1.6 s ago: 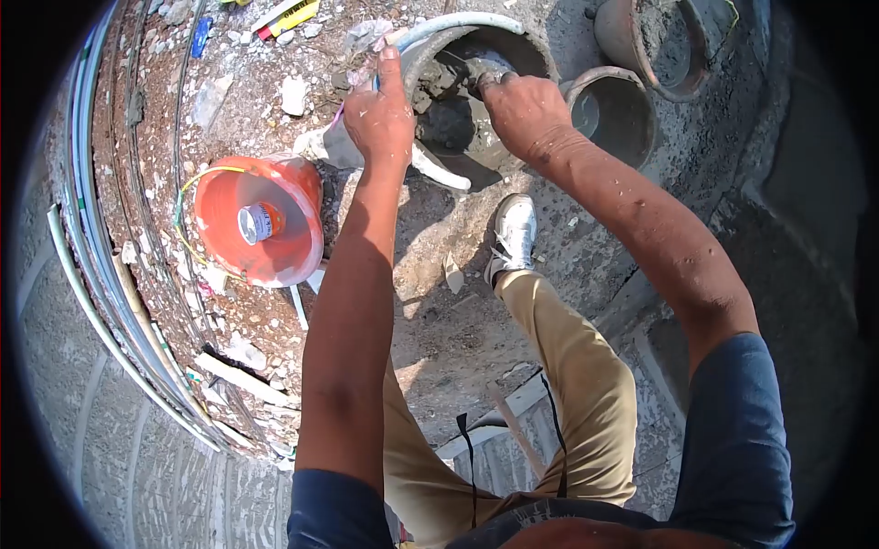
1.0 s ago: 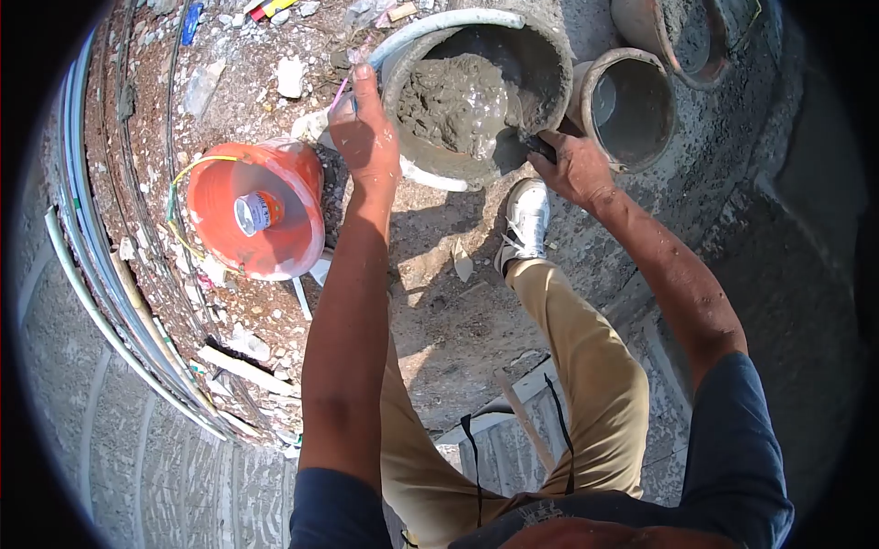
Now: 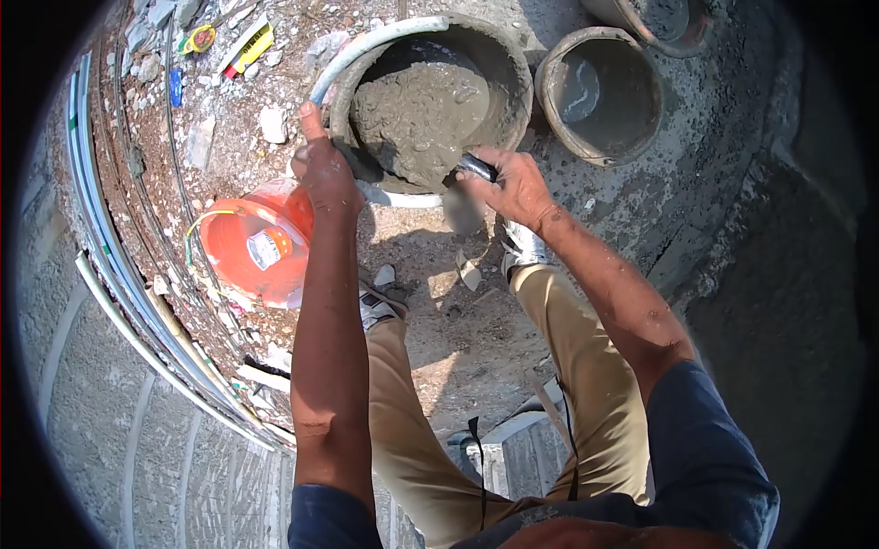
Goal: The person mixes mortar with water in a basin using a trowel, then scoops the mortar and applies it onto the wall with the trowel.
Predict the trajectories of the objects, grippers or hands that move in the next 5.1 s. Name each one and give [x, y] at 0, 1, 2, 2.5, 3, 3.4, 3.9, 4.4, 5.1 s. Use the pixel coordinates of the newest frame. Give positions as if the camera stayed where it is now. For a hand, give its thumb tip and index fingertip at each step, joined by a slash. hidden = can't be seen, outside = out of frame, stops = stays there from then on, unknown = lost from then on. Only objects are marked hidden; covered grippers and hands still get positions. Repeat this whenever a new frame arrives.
black-handled mortar trowel: [442, 158] [666, 119] [487, 128] [434, 158] [535, 149] [657, 117] [447, 100] [461, 135] [435, 161]
large mortar bucket with hose-covered handle: [431, 107] [432, 105] [435, 129] [431, 122] [412, 116] [424, 115] [432, 106] [443, 128] [408, 115]
left hand: [302, 106]/[337, 122] [306, 104]/[341, 133] [314, 152]/[354, 157] [307, 133]/[339, 163] [291, 131]/[329, 156] [295, 130]/[328, 153] [319, 103]/[349, 140] [329, 143]/[362, 174] [277, 145]/[313, 169]
right hand: [463, 178]/[468, 158] [695, 192]/[699, 159] [492, 161]/[499, 143] [454, 182]/[464, 162] [571, 215]/[572, 188] [672, 173]/[682, 153] [480, 124]/[463, 107] [482, 158]/[484, 140] [473, 203]/[473, 183]

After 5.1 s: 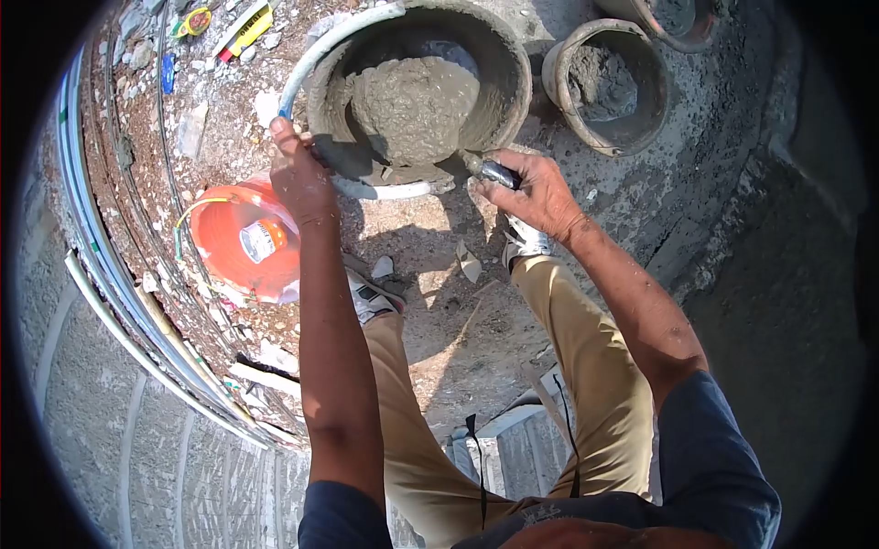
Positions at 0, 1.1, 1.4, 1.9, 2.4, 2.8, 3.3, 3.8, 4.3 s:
black-handled mortar trowel: [446, 144] [644, 138] [672, 160] [686, 212] [662, 124] [645, 98] [619, 134] [639, 119] [647, 141]
large mortar bucket with hose-covered handle: [418, 96] [386, 96] stops
small cement-coated mortar bucket: [611, 88] [611, 88] [611, 88] [611, 88] [611, 88] [611, 88] [615, 106] [603, 98] [597, 152]
small orange and white can: [262, 239] [252, 264] [481, 210] [649, 180] [288, 267] [263, 255] stops
left hand: [278, 123]/[316, 151] [273, 287]/[267, 289] [506, 259]/[481, 248] [671, 159]/[631, 176] [279, 288]/[295, 288] [275, 257]/[256, 262] [571, 99]/[563, 74] [590, 117]/[582, 115] [581, 217]/[579, 208]
right hand: [488, 188]/[485, 168] [655, 177]/[667, 162] [674, 216]/[683, 202] [685, 247]/[690, 236] [684, 179]/[686, 153] [681, 138]/[671, 115] [634, 151]/[637, 145] [658, 135]/[662, 122] [670, 171]/[668, 149]

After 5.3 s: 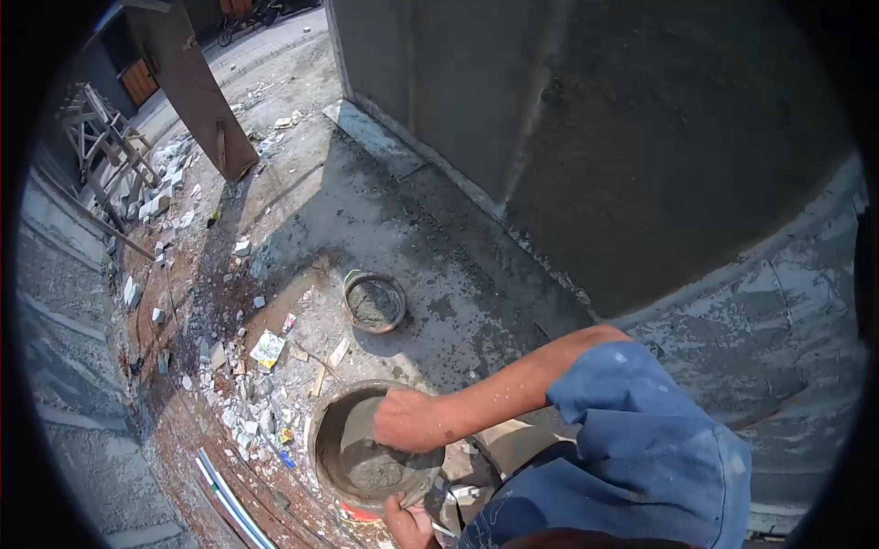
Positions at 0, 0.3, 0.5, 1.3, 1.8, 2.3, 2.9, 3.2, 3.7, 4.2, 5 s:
black-handled mortar trowel: [371, 436] [422, 432] [471, 469] [633, 447] [654, 490] outside [623, 534] outside [636, 547] [627, 525] [639, 530]
small cement-coated mortar bucket: [374, 446] [404, 450] [448, 478] [580, 465] [607, 479] [608, 522] [581, 532] [584, 535] [588, 533] [590, 522] [587, 524]
left hand: [399, 493]/[399, 488] [417, 508]/[414, 501] [454, 527]/[454, 525] [596, 502]/[593, 501] [621, 515]/[619, 513] outside outside outside outside outside outside
right hand: [402, 434]/[404, 428] [458, 439]/[453, 430] [514, 481]/[505, 471] [649, 441]/[646, 433] [669, 479]/[666, 472] [651, 544]/[655, 538] [635, 535]/[628, 520] [645, 538]/[644, 530] [660, 526]/[661, 519] [642, 522]/[635, 508] [659, 519]/[652, 513]

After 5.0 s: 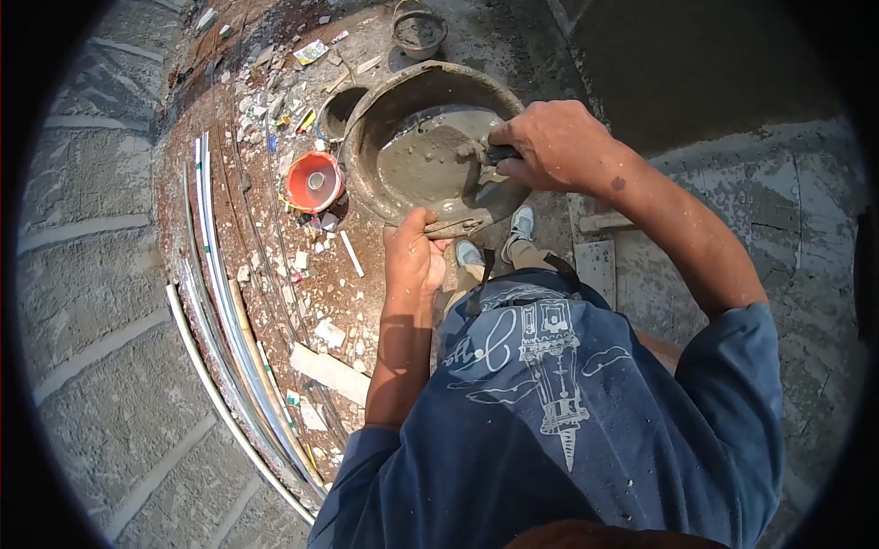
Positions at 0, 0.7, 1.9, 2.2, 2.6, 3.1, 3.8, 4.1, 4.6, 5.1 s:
black-handled mortar trowel: [478, 155] [501, 208] [691, 194] [643, 242] [692, 203] [785, 146] [576, 209] [616, 152] [771, 124] [642, 183]
small cement-coated mortar bucket: [437, 148] [449, 179] [617, 200] [630, 211] [582, 200] [598, 185] [530, 177] [488, 188] [578, 182] [643, 159]
left hand: [427, 211]/[430, 211] [429, 244]/[431, 241] [584, 243]/[585, 242] [599, 262]/[599, 259] [552, 257]/[553, 255] [574, 233]/[572, 226] [504, 249]/[498, 230] [474, 253]/[472, 242] [564, 238]/[562, 230] [624, 209]/[621, 207]
right hand: [515, 160]/[509, 147] [527, 219]/[525, 190] [709, 227]/[708, 209] [665, 263]/[660, 235] [721, 223]/[709, 224] [801, 197]/[807, 177] [600, 232]/[592, 200] [648, 168]/[633, 163] [788, 172]/[791, 148] [665, 204]/[659, 178]

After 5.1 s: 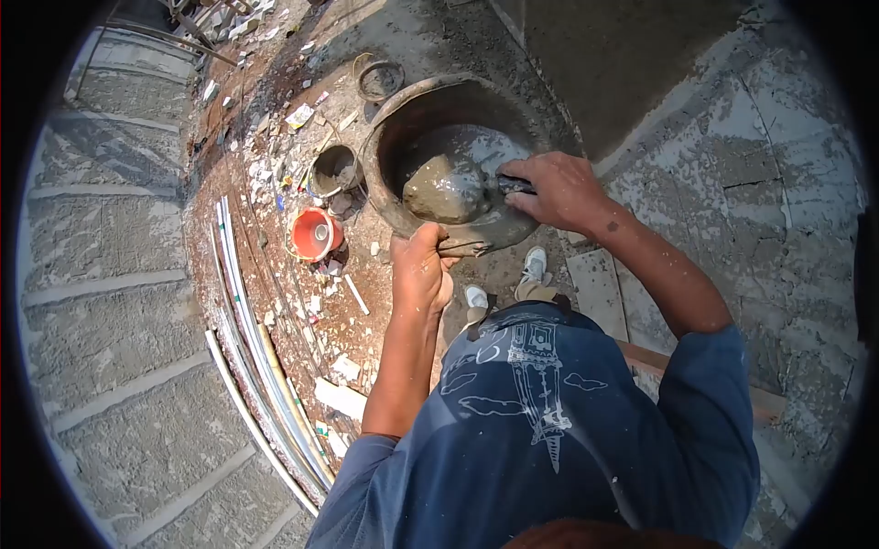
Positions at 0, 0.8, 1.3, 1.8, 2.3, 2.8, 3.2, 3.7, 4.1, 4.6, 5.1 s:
black-handled mortar trowel: [478, 187] hidden [497, 185] [370, 202] hidden [519, 178] [427, 244] outside hidden [485, 188] [370, 218]
small cement-coated mortar bucket: [453, 165] [405, 186] [436, 176] [348, 199] [381, 193] [453, 186] [388, 219] [347, 176] [395, 163] [415, 184] [360, 206]
left hand: [439, 222]/[439, 221] [384, 237]/[385, 231] [409, 237]/[411, 241] [332, 272]/[331, 275] [368, 255]/[369, 250] [417, 247]/[418, 247] [375, 284]/[374, 277] [330, 241]/[335, 235] [378, 222]/[380, 214] [397, 250]/[396, 252] [345, 279]/[339, 279]

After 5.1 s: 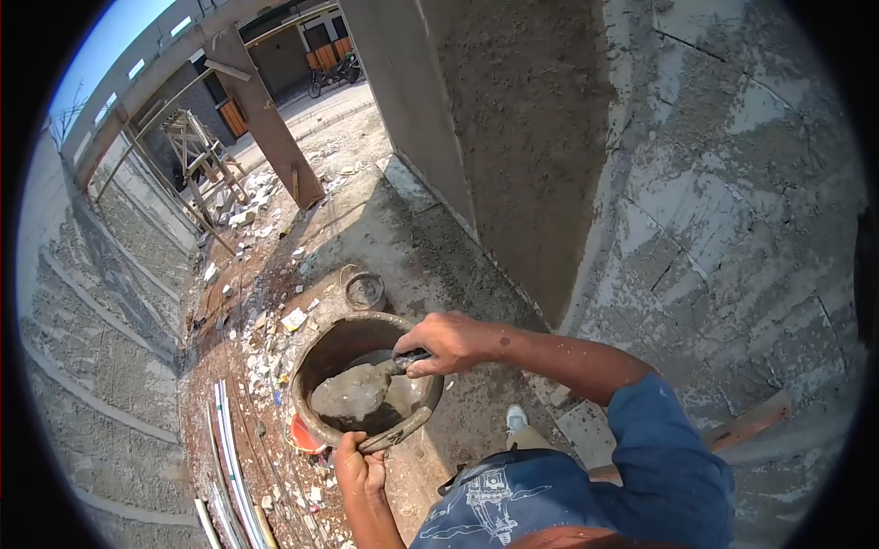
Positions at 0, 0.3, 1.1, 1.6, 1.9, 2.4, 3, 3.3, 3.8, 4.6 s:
black-handled mortar trowel: [378, 379] [388, 101] [436, 354] [385, 406] [356, 267] [494, 184] [388, 405] [349, 408] [297, 123] [354, 248]
small cement-coated mortar bucket: [367, 380] [362, 365] [403, 372] [360, 396] [338, 374] [378, 362] [352, 401] [325, 395] [307, 346] [333, 287]
left hand: [358, 433]/[353, 434] [354, 416]/[354, 415] [389, 421]/[389, 420] [349, 441]/[348, 438] [329, 426]/[328, 425] [368, 409]/[367, 408] [356, 441]/[348, 435] [327, 438]/[325, 430] [307, 382]/[308, 377] [330, 327]/[330, 327]
right hand: [415, 374]/[401, 352] [436, 84]/[445, 105] [468, 364]/[461, 360] [410, 410]/[398, 389] [405, 250]/[408, 258] [550, 200]/[548, 175] [412, 403]/[402, 386] [379, 411]/[365, 396] [326, 109]/[333, 121] [387, 240]/[377, 239]

